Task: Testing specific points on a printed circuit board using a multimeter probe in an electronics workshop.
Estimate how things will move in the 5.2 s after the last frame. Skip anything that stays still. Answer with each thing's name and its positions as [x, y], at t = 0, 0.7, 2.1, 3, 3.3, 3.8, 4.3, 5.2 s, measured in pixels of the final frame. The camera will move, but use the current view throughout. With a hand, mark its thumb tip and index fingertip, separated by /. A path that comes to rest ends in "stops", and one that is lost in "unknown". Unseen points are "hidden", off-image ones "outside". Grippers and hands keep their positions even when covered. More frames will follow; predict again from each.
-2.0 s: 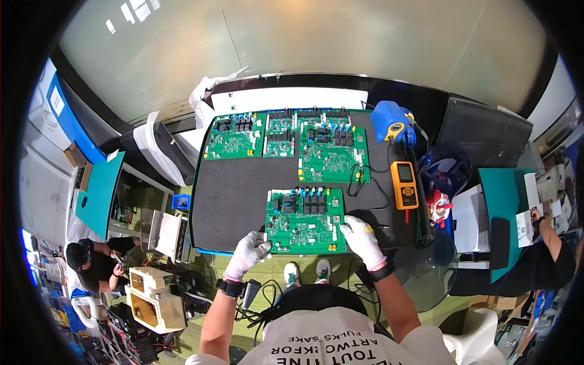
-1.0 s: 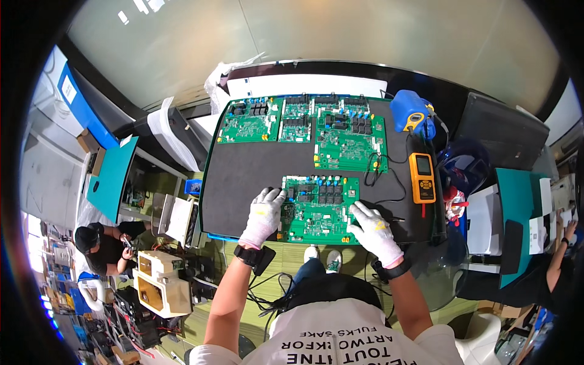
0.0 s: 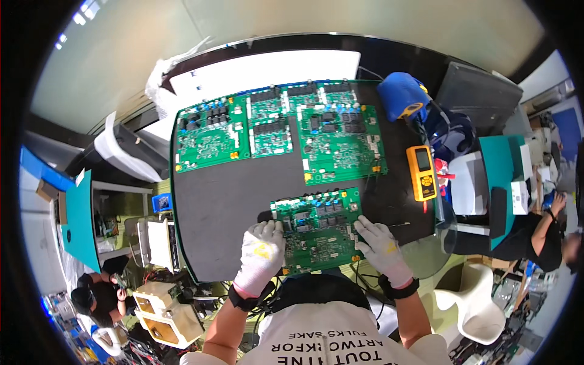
large green circuit board: [317, 231] [321, 232] [318, 231] [315, 246] [315, 246] [315, 246] [322, 235] [322, 245]
black multimeter probe with cable: [394, 225] hidden [324, 207] [285, 207] [273, 197] [278, 174] [307, 159] [286, 197]
left hand: [279, 240]/[278, 225] [282, 236]/[280, 223] [278, 227]/[279, 217] [281, 222]/[274, 220] [276, 209]/[268, 208] [282, 216]/[265, 189] [311, 226]/[304, 197] [268, 240]/[266, 230]
right hand: [358, 245]/[357, 224] [394, 228]/[395, 213] [321, 197]/[315, 200] [280, 207]/[282, 206] [270, 197]/[273, 194] [273, 181]/[279, 179] [301, 162]/[304, 167] [281, 200]/[290, 203]

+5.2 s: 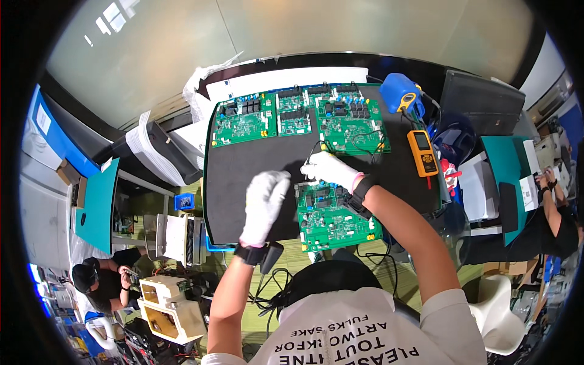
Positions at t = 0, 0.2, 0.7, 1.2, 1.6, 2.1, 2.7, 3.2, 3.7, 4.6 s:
left hand: [289, 187]/[288, 178] [257, 208]/[262, 194] [270, 307]/[270, 294] [263, 305]/[262, 290] [259, 304]/[258, 289] [256, 310]/[252, 294] [210, 270]/[206, 254] [301, 205]/[291, 177] unknown
right hand: [302, 169]/[310, 175] [307, 169]/[312, 171] [307, 178]/[303, 175] [307, 179]/[301, 177] [309, 179]/[304, 177] [304, 181]/[304, 178] [297, 171]/[305, 178] [305, 176]/[306, 180] [302, 176]/[304, 182] [300, 178]/[310, 180]

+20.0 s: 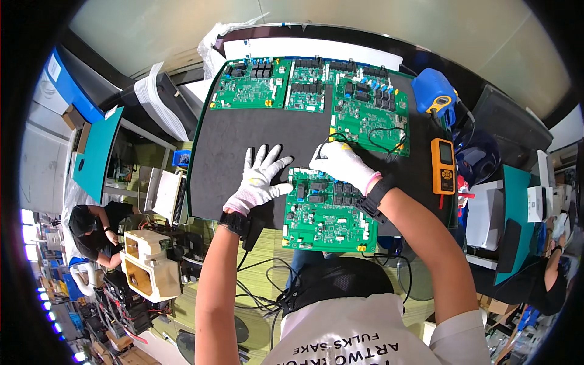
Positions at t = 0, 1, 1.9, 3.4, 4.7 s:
black multimeter probe with cable: [318, 155] [333, 153] [329, 160] [335, 157] [336, 157]
right hand: [314, 164]/[318, 165] [326, 163]/[328, 165] [323, 167]/[325, 168] [330, 167]/[330, 166] [332, 166]/[334, 168]

